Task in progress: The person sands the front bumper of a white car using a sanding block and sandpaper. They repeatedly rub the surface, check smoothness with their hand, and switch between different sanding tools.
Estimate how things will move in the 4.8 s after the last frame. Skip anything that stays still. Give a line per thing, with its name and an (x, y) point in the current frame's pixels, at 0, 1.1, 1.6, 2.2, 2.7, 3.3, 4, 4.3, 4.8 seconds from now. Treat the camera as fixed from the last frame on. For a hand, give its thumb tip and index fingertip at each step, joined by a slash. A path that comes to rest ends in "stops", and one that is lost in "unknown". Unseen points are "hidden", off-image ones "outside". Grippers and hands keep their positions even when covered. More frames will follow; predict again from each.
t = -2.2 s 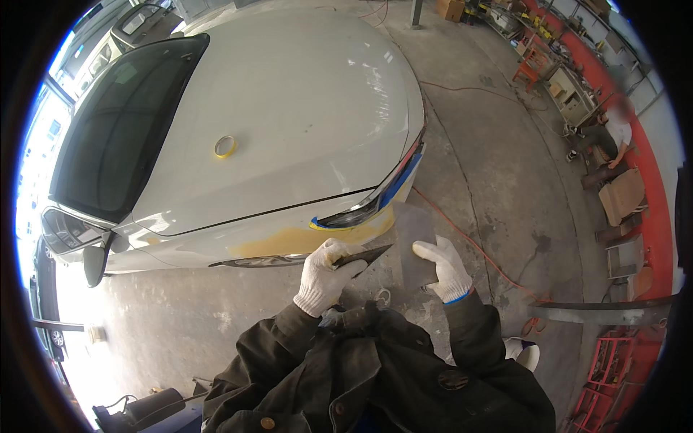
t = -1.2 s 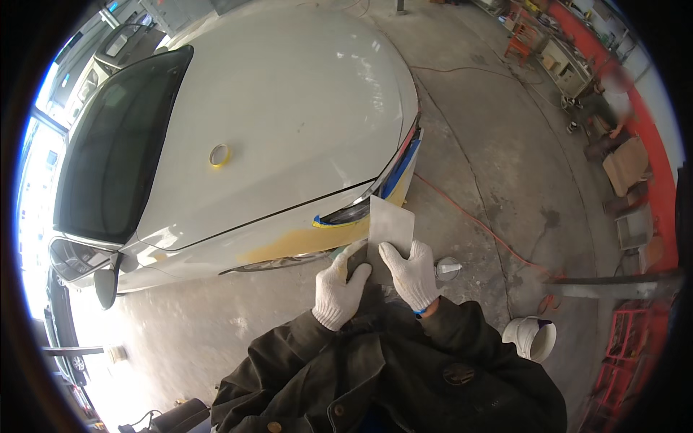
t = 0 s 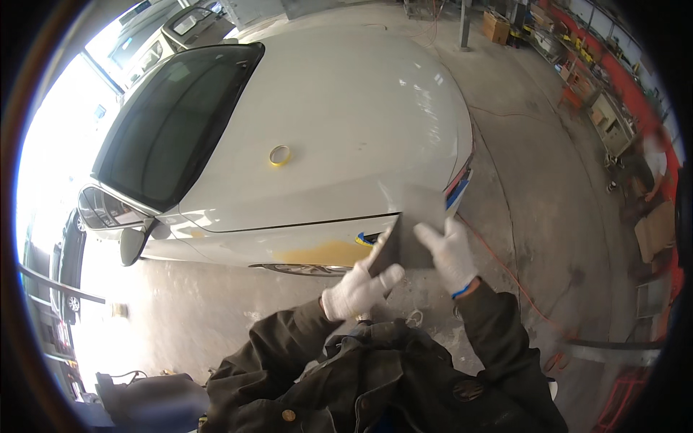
dark metal filler spreader: (387, 249) (395, 230) (393, 298) (409, 275) (396, 260) (392, 315) (396, 269) (420, 285) (474, 351)
light silver metal filler spreader: (421, 225) (428, 208) (409, 241) (424, 245) (434, 257) (417, 272) (434, 276) (448, 293) (487, 322)
left hand: (401, 271)/(397, 230) (400, 244)/(396, 217) (398, 280)/(400, 276) (401, 271)/(409, 242) (404, 269)/(394, 248) (400, 301)/(399, 298) (403, 286)/(404, 275) (425, 300)/(421, 291) (479, 346)/(471, 343)
right hand: (420, 230)/(416, 226) (422, 218)/(423, 211) (407, 256)/(413, 249) (437, 231)/(426, 227) (426, 267)/(428, 269) (409, 283)/(419, 293) (425, 279)/(431, 285) (438, 303)/(438, 299) (486, 339)/(486, 336)

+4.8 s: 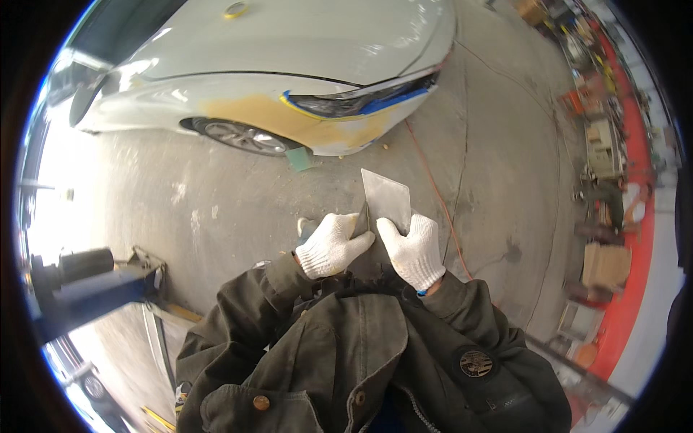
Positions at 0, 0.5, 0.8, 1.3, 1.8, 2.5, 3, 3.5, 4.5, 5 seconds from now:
dark metal filler spreader: (364, 244) (315, 251) (300, 288) (324, 349) (355, 324) (390, 361) (372, 316) (378, 341) (381, 321) (359, 331)
light silver metal filler spreader: (387, 206) (349, 248) (323, 271) (312, 300) (397, 289) (394, 324) (404, 312) (398, 320) (409, 312) (410, 293)
left hand: (370, 237)/(364, 234) (328, 265)/(311, 248) (307, 304)/(296, 282) (324, 344)/(331, 328) (364, 347)/(373, 320) (394, 360)/(395, 350) (387, 337)/(378, 316) (392, 352)/(390, 328) (386, 335)/(378, 312) (362, 327)/(357, 309)
right hand: (381, 230)/(382, 225) (344, 256)/(345, 259) (317, 287)/(328, 290) (314, 312)/(329, 305) (397, 292)/(397, 279) (400, 339)/(391, 323) (405, 320)/(403, 307) (401, 327)/(398, 319) (401, 319)/(395, 316) (405, 301)/(405, 300)

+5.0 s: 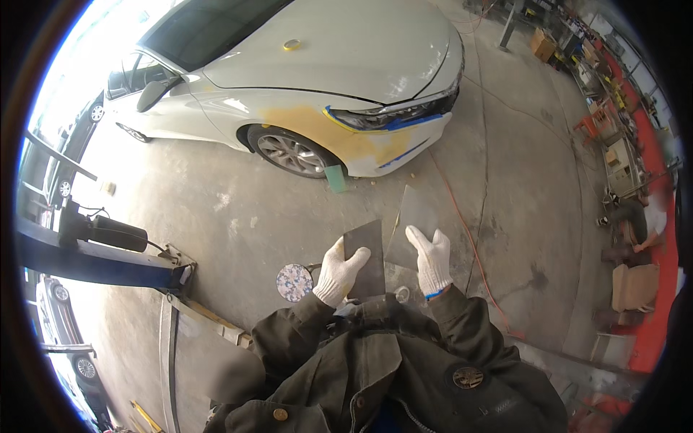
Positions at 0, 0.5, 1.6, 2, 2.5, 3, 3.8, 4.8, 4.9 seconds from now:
dark metal filler spreader: (365, 260) (355, 248) (304, 263) (334, 285) (319, 255) (334, 218) (322, 194) stops
light silver metal filler spreader: (413, 227) (390, 236) (345, 245) (330, 248) (358, 244) (352, 210) (312, 183) stops
left hand: (367, 249)/(365, 240) (351, 238)/(352, 231) (291, 248)/(299, 248) (329, 262)/(343, 264) (311, 239)/(324, 240) (323, 208)/(329, 212) (316, 190)/(321, 190) stops
right hand: (408, 232)/(409, 237) (380, 255)/(382, 250) (339, 255)/(338, 247) (338, 253)/(340, 265) (364, 234)/(362, 234) (354, 205)/(351, 205) (311, 135)/(299, 121) (299, 135)/(285, 120) (296, 133)/(282, 118)

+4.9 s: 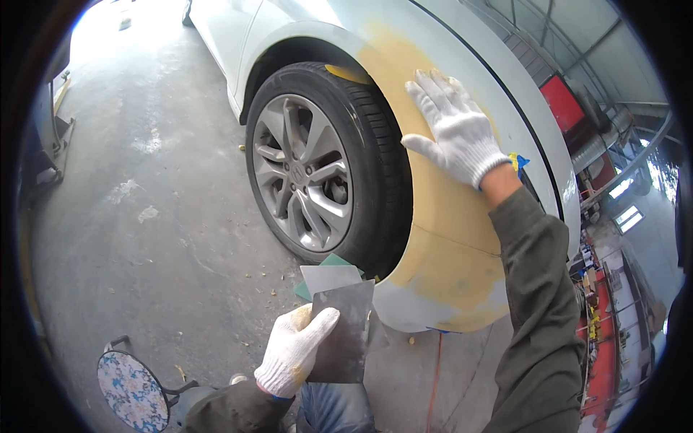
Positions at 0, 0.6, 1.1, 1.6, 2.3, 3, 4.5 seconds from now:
dark metal filler spreader: (340, 332) (344, 332) (350, 336) (329, 334) (325, 325) (313, 324) (312, 323)
light silver metal filler spreader: (329, 277) (335, 276) (341, 280) (321, 276) (324, 268) (306, 265) (303, 265)
left hand: (332, 312)/(339, 310) (337, 311)/(343, 309) (345, 315)/(350, 316) (317, 313)/(325, 308) (313, 305)/(323, 299) (297, 303)/(307, 296) (298, 303)/(307, 300)
right hand: (405, 139)/(414, 81) (393, 138)/(408, 79) (412, 216)/(433, 152) (402, 168)/(419, 109) (399, 207)/(425, 146) (407, 125)/(436, 83) (424, 162)/(450, 109)

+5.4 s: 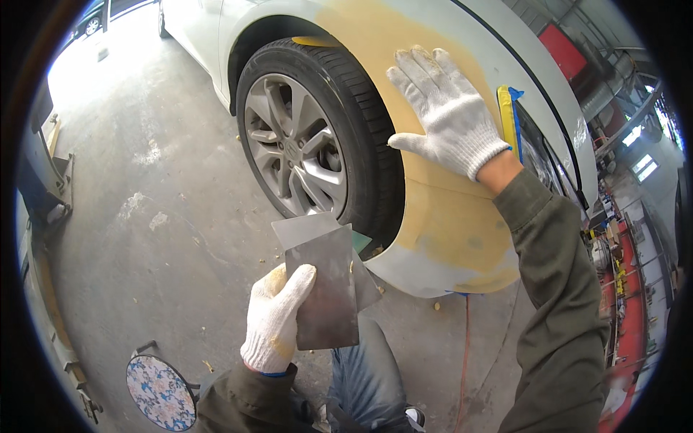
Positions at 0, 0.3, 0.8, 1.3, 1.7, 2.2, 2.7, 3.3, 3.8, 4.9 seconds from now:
dark metal filler spreader: (323, 289) (323, 291) (310, 298) (318, 292) (331, 293) (307, 296) (321, 294) (326, 298) (311, 302) (299, 282)
light silver metal filler spreader: (305, 228) (306, 233) (292, 238) (301, 231) (315, 233) (289, 234) (304, 232) (310, 237) (295, 242) (278, 224)
left hand: (309, 270)/(317, 260) (308, 272)/(317, 267) (295, 279)/(306, 273) (304, 272)/(312, 266) (316, 273)/(323, 266) (290, 275)/(303, 269) (305, 274)/(314, 266) (309, 278)/(317, 270) (294, 285)/(304, 278) (284, 259)/(294, 256)
right hand: (395, 138)/(396, 68) (413, 169)/(413, 99) (429, 194)/(431, 128) (384, 106)/(386, 41) (408, 162)/(411, 91) (425, 186)/(427, 122) (374, 107)/(381, 43) (409, 189)/(417, 121) (423, 236)/(436, 180) (386, 120)/(387, 55)

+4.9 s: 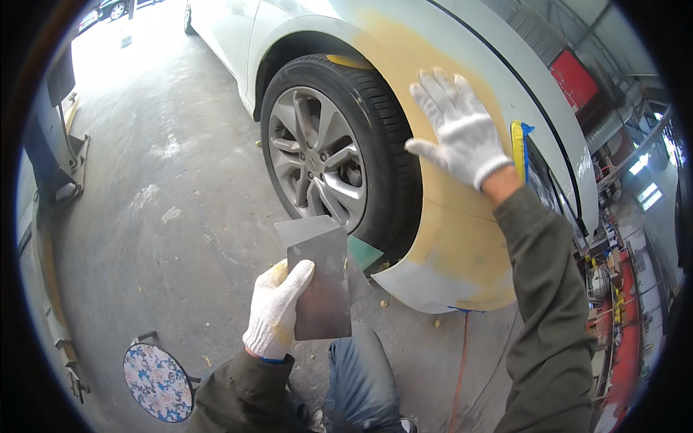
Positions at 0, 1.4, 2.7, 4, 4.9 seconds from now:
dark metal filler spreader: (321, 285) (312, 272) (338, 297) (439, 375) (425, 393)
light silver metal filler spreader: (305, 229) (294, 217) (330, 241) hidden hidden
left hand: (309, 263)/(316, 260) (294, 249)/(304, 246) (329, 276)/(336, 273) (458, 107)/(441, 59) (457, 234)/(433, 192)
right hand: (409, 143)/(415, 84) (380, 88)/(388, 41) (420, 302)/(419, 273) (453, 367)/(446, 363) (429, 396)/(435, 380)

